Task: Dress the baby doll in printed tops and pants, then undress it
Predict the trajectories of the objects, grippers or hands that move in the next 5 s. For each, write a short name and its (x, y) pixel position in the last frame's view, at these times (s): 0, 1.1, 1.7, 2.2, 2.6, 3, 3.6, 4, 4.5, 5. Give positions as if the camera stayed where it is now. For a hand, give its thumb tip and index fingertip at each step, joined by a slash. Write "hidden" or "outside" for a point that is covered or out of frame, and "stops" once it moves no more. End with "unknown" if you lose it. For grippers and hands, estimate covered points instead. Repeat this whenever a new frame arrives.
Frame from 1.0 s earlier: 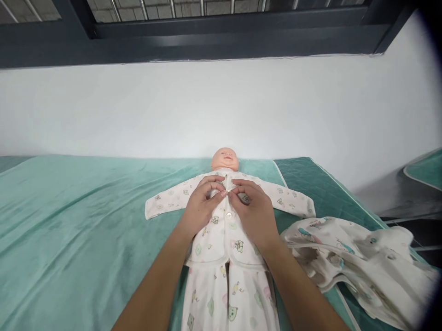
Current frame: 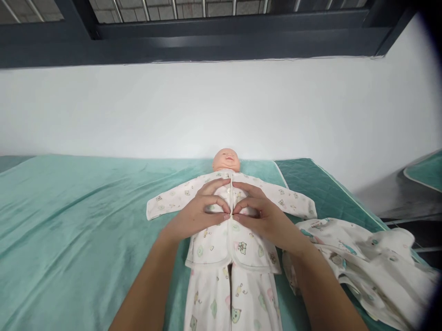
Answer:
baby doll: (227, 174) (227, 174) (227, 174) (227, 174) (227, 174) (227, 174) (227, 174) (226, 187) (225, 197) (236, 199)
white baby top with animal print: (230, 230) (230, 231) (220, 236) (191, 194) (264, 201) (266, 203) (188, 219) (187, 228) (189, 224) (197, 222)
white baby top with teal print: (369, 262) (369, 262) (369, 262) (369, 262) (369, 262) (423, 281) (428, 282) (378, 261) stops
left hand: (229, 216)/(233, 217) (235, 219)/(235, 208) (234, 223)/(236, 209) (173, 177)/(170, 179) (200, 183)/(202, 178) (200, 185)/(204, 180) (178, 188)/(185, 181) (188, 187)/(194, 181) (178, 187)/(185, 183) (173, 197)/(181, 190)
right hand: (239, 215)/(236, 216) (233, 214)/(234, 216) (249, 190)/(250, 186) (263, 185)/(262, 185) (280, 222)/(289, 209) (326, 251)/(309, 230) (316, 243)/(337, 211) (193, 186)/(193, 185) (191, 193)/(191, 186) (205, 178)/(206, 178)

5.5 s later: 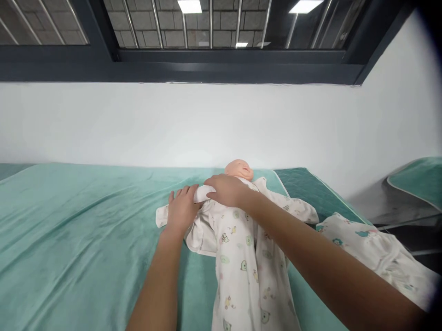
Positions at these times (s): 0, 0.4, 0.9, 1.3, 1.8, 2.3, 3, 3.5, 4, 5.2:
baby doll: (239, 208) (242, 204) (233, 205) (238, 202) (225, 196) (224, 197) (219, 195) (213, 192) (222, 195) (229, 202)
white baby top with animal print: (202, 232) (202, 237) (274, 224) (277, 237) (276, 224) (277, 220) (277, 221) (276, 218) (290, 220) (290, 220)
white baby pants with animal print: (250, 267) (250, 267) (250, 267) (250, 267) (250, 267) (250, 267) (250, 267) (250, 267) (250, 267) (237, 257)
left hand: (200, 201)/(200, 187) (209, 197)/(209, 183) (199, 194)/(198, 183) (213, 191)/(219, 183) (273, 197)/(272, 196) (264, 188)/(263, 183) (267, 188)/(266, 188) (263, 187)/(260, 181) (277, 189)/(275, 181) (224, 189)/(214, 204)
right hand: (208, 195)/(206, 191) (268, 191)/(268, 185) (276, 193)/(274, 189) (263, 196)/(268, 188) (276, 193)/(278, 190) (282, 191)/(279, 192) (285, 190)/(281, 190) (286, 190)/(283, 190) (281, 186)/(275, 177) (243, 199)/(243, 198)

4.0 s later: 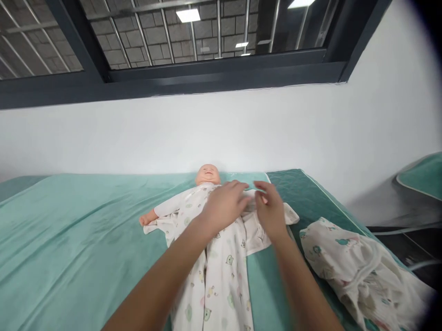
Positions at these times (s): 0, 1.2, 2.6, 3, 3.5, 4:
baby doll: (204, 202) (211, 210) stops
white baby pants with animal print: (218, 271) (206, 264) (205, 288) (205, 298) (207, 316) (208, 311)
left hand: (250, 197)/(251, 188) (200, 198)/(189, 213) (205, 206)/(195, 221) (202, 207)/(195, 223) (190, 225)/(188, 240) (178, 232)/(182, 231)
right hand: (259, 193)/(254, 184) (220, 207)/(221, 206) (219, 216)/(223, 228) (238, 213)/(240, 228) (229, 247)/(233, 240) (227, 239)/(239, 244)

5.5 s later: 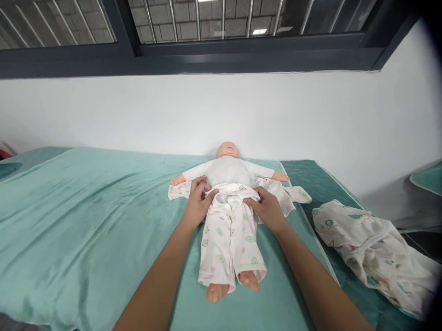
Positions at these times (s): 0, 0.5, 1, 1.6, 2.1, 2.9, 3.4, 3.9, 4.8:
white baby pants with animal print: (230, 233) (230, 239) (231, 240) (233, 245) (231, 248) (240, 303) (216, 274) outside (184, 249)
left hand: (216, 191)/(211, 194) (214, 197)/(207, 211) (212, 195)/(205, 209) (212, 216)/(203, 236) (224, 293)/(217, 238) unknown
right hand: (245, 199)/(249, 198) (253, 204)/(251, 201) (251, 209)/(251, 211) (249, 239)/(247, 230) (244, 295)/(243, 256) unknown

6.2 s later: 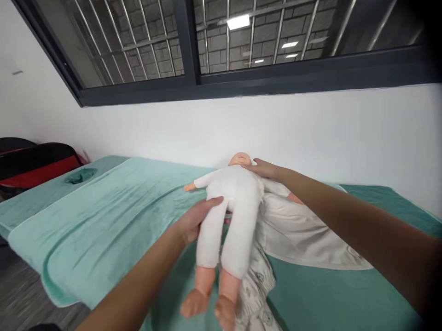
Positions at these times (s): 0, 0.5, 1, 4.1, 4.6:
baby doll: (233, 195) (199, 191) (202, 193) stops
white baby top with animal print: (300, 234) (300, 234) (287, 226) hidden hidden
left hand: (224, 198)/(232, 205) (187, 197)/(192, 209) unknown
right hand: (243, 165)/(255, 161) (222, 169)/(225, 171) (292, 207)/(289, 208) outside outside

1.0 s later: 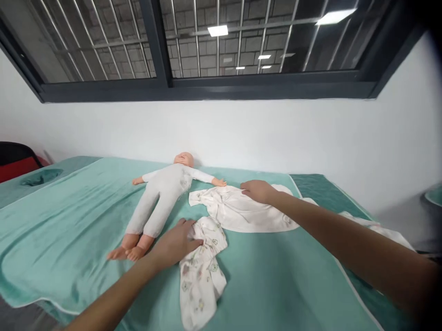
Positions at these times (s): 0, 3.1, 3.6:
white baby top with teal print: (376, 230) (376, 230) (369, 241)
right hand: (244, 192)/(243, 193) outside/(400, 288) (374, 259)/(381, 238)

